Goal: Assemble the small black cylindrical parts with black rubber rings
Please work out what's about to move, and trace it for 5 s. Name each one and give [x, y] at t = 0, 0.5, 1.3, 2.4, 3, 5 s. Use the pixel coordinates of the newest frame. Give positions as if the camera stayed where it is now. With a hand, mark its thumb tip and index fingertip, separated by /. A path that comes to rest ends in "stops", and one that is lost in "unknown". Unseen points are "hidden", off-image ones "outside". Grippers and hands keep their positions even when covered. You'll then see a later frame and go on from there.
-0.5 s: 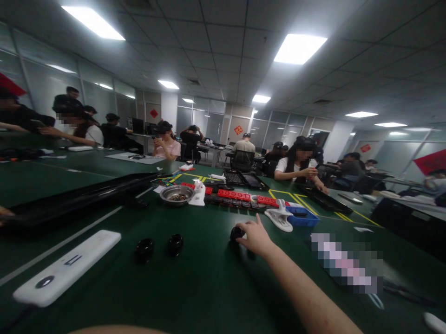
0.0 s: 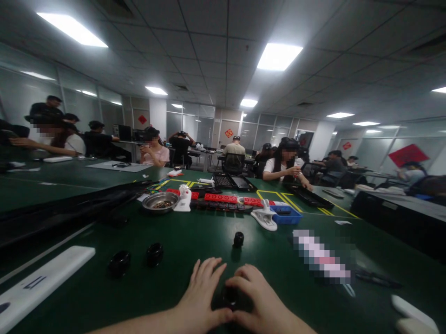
small black cylindrical part: [231, 296] [236, 311] [232, 304] [235, 304] [234, 303] [234, 309]
left hand: [232, 319]/[229, 268] outside/[232, 307] outside/[233, 307] outside/[234, 306] outside/[234, 304] [232, 332]/[236, 301]
right hand: [234, 319]/[225, 289] [231, 329]/[229, 301] [237, 310]/[235, 283] [234, 323]/[235, 291] [238, 314]/[234, 296] unknown

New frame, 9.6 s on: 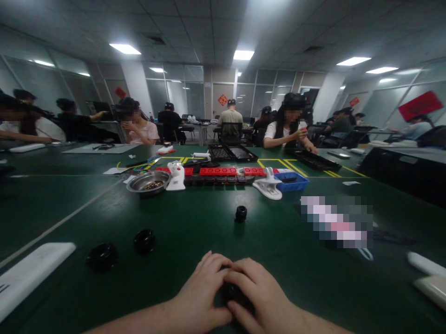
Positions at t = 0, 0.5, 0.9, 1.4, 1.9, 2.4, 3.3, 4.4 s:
right hand: [234, 308]/[221, 284] [246, 311]/[231, 273] [238, 300]/[229, 275] [244, 298]/[228, 268] [242, 290]/[231, 263] [243, 293]/[234, 256] [242, 296]/[233, 262] [244, 296]/[229, 280]

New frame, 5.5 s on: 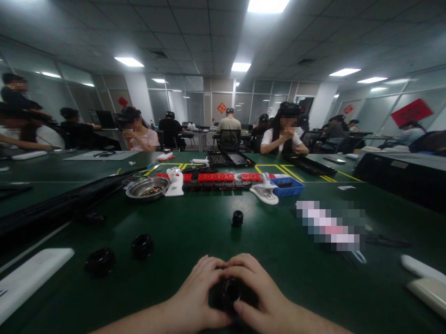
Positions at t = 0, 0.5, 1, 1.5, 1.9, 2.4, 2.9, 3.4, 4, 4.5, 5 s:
small black cylindrical part: [230, 293] [233, 295] [235, 293] [234, 295] [235, 296] [236, 297] [235, 293] [233, 295] [236, 328] [239, 328] [241, 328]
black cylindrical part with rubber ring: [142, 247] [142, 247] [142, 247] [142, 247] [142, 247] [142, 247] [142, 247] [142, 247] [142, 247] [127, 262] [132, 260]
left hand: [230, 322]/[234, 285] [229, 327]/[237, 290] [229, 319]/[235, 286] [233, 323]/[238, 286] [231, 325]/[237, 285] [232, 324]/[237, 286] [231, 324]/[236, 287] [232, 327]/[237, 283] outside/[247, 307] unknown
right hand: [236, 308]/[224, 279] [233, 322]/[223, 272] [238, 308]/[223, 271] [239, 310]/[221, 277] [238, 308]/[223, 273] [239, 318]/[221, 277] [238, 310]/[224, 273] [236, 292]/[222, 268] [143, 256]/[156, 213] [120, 284]/[128, 234] [146, 285]/[158, 252]

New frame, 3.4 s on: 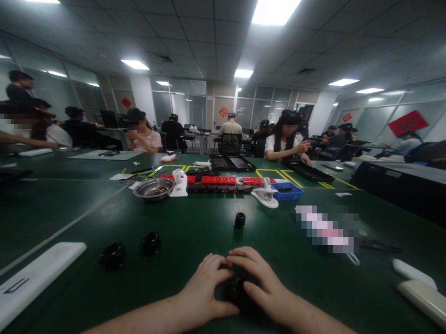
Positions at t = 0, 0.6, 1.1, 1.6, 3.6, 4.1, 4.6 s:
small black cylindrical part: [238, 289] [240, 319] [243, 319] [245, 319] hidden [249, 307] [251, 309]
black cylindrical part with rubber ring: [151, 243] [151, 243] [139, 256] [144, 255] stops
left hand: [237, 318]/[240, 279] outside/[250, 301] unknown
right hand: [242, 284]/[228, 263] [154, 251]/[165, 212] [133, 276]/[139, 231] [162, 274]/[170, 246] [249, 312]/[236, 298] [259, 324]/[245, 300] [261, 331]/[243, 299]

